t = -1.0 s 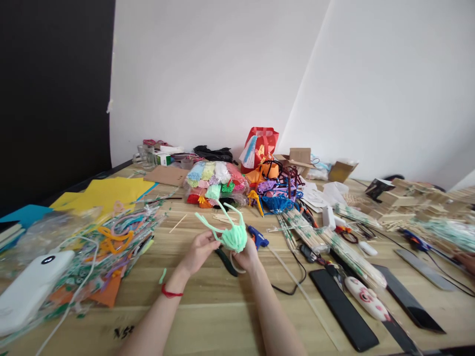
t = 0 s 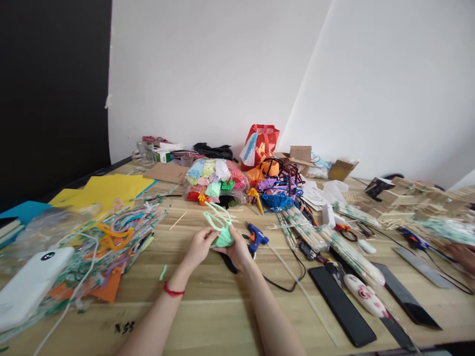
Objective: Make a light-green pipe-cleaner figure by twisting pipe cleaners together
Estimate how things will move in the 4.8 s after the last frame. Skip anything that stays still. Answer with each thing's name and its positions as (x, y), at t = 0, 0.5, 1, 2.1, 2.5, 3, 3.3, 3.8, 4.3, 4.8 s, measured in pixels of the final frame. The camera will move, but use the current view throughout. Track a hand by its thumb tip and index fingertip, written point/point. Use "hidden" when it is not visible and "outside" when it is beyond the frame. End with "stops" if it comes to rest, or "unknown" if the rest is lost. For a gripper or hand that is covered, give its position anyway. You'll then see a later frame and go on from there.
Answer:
light-green pipe-cleaner figure: (223, 235) (225, 233) (228, 230) (222, 232) (217, 238) (219, 235) (217, 230) (214, 237) (217, 235) (220, 237)
left hand: (219, 233)/(221, 235) (220, 237)/(223, 239) (204, 223)/(214, 226) (210, 226)/(215, 228) (209, 224)/(214, 226) (212, 225)/(217, 226) (209, 225)/(213, 233) (207, 224)/(209, 230) (195, 224)/(194, 230) (211, 229)/(214, 229)
right hand: (232, 228)/(227, 229) (220, 241)/(229, 227) (236, 228)/(236, 221) (230, 228)/(226, 224) (225, 235)/(227, 227) (227, 231)/(226, 231) (226, 231)/(221, 238) (225, 233)/(221, 238) (230, 232)/(233, 227) (233, 229)/(231, 231)

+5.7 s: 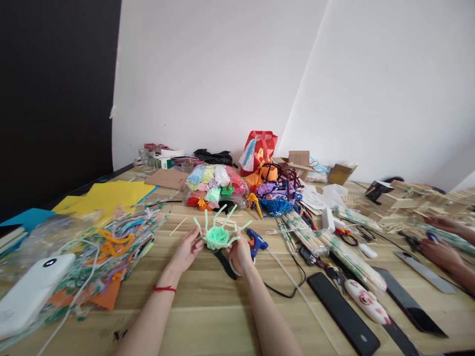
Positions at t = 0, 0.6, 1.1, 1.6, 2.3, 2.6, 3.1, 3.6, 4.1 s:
light-green pipe-cleaner figure: (217, 236) (218, 238) (218, 240) (213, 242) (215, 243) (218, 250) (212, 262) stops
left hand: (202, 228)/(204, 232) (198, 226)/(203, 233) (208, 236)/(209, 231) (206, 232)/(204, 229) (205, 231)/(206, 224) (205, 239)/(211, 227) (217, 239)/(218, 235) (212, 235)/(215, 230) (216, 242)/(217, 237)

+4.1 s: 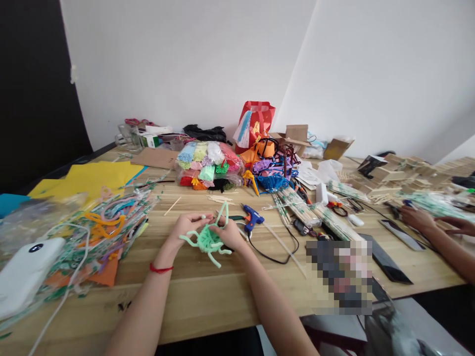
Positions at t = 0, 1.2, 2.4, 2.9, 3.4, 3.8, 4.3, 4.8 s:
light-green pipe-cleaner figure: (209, 239) (217, 229) (215, 226) (215, 228) (214, 222) (204, 215) (198, 210) (194, 213)
left hand: (211, 221)/(212, 216) (213, 220)/(216, 215) (210, 219)/(211, 215) (213, 224)/(218, 217) (215, 223)/(215, 214) (201, 213)/(196, 207) (196, 211)/(191, 206) (197, 214)/(191, 206)
right hand: (212, 227)/(207, 225) (215, 221)/(216, 218) (221, 222)/(216, 221) (221, 222)/(216, 221) (219, 223)/(217, 222) (214, 222)/(214, 226) (217, 217)/(216, 219) (214, 220)/(213, 225)

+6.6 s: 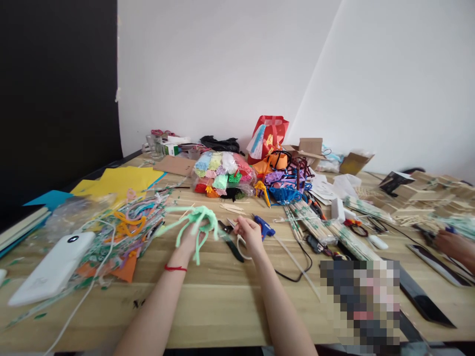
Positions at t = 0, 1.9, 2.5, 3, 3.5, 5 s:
light-green pipe-cleaner figure: (199, 217) (222, 242) (225, 244) (226, 243) (227, 242) (224, 244)
left hand: (211, 217)/(211, 214) (223, 227)/(224, 226) (227, 225)/(229, 226) (224, 223)/(231, 224) (228, 223)/(227, 214) (221, 224)/(227, 220)

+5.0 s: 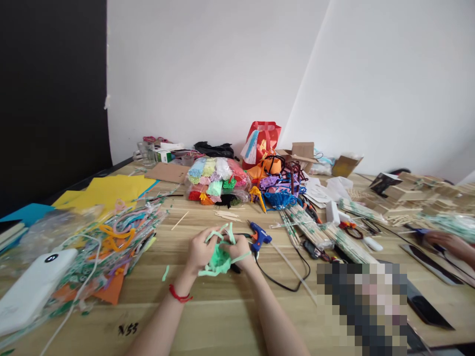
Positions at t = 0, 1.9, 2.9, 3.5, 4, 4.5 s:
light-green pipe-cleaner figure: (219, 257) (224, 236) (228, 234) (224, 236) (227, 236) (228, 235)
left hand: (216, 235)/(221, 230) (216, 235)/(217, 233) (218, 238)/(220, 233) (221, 239)/(223, 233) (218, 246)/(224, 243) unknown

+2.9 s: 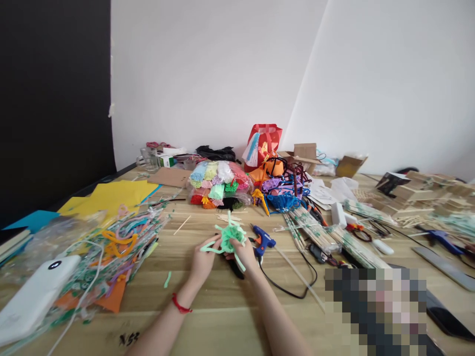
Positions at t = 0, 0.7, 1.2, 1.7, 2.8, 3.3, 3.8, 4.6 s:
light-green pipe-cleaner figure: (232, 237) (227, 240) (230, 239) (231, 239) (242, 232) (250, 231) (238, 236) (241, 237)
left hand: (221, 242)/(223, 237) (224, 243)/(226, 237) (221, 250)/(228, 247) unknown
right hand: (230, 239)/(232, 235) (230, 243)/(232, 233) (228, 242)/(236, 230) (228, 240)/(237, 232) (240, 232)/(252, 228) (251, 229)/(261, 226) (236, 233)/(237, 230) (239, 233)/(243, 228)

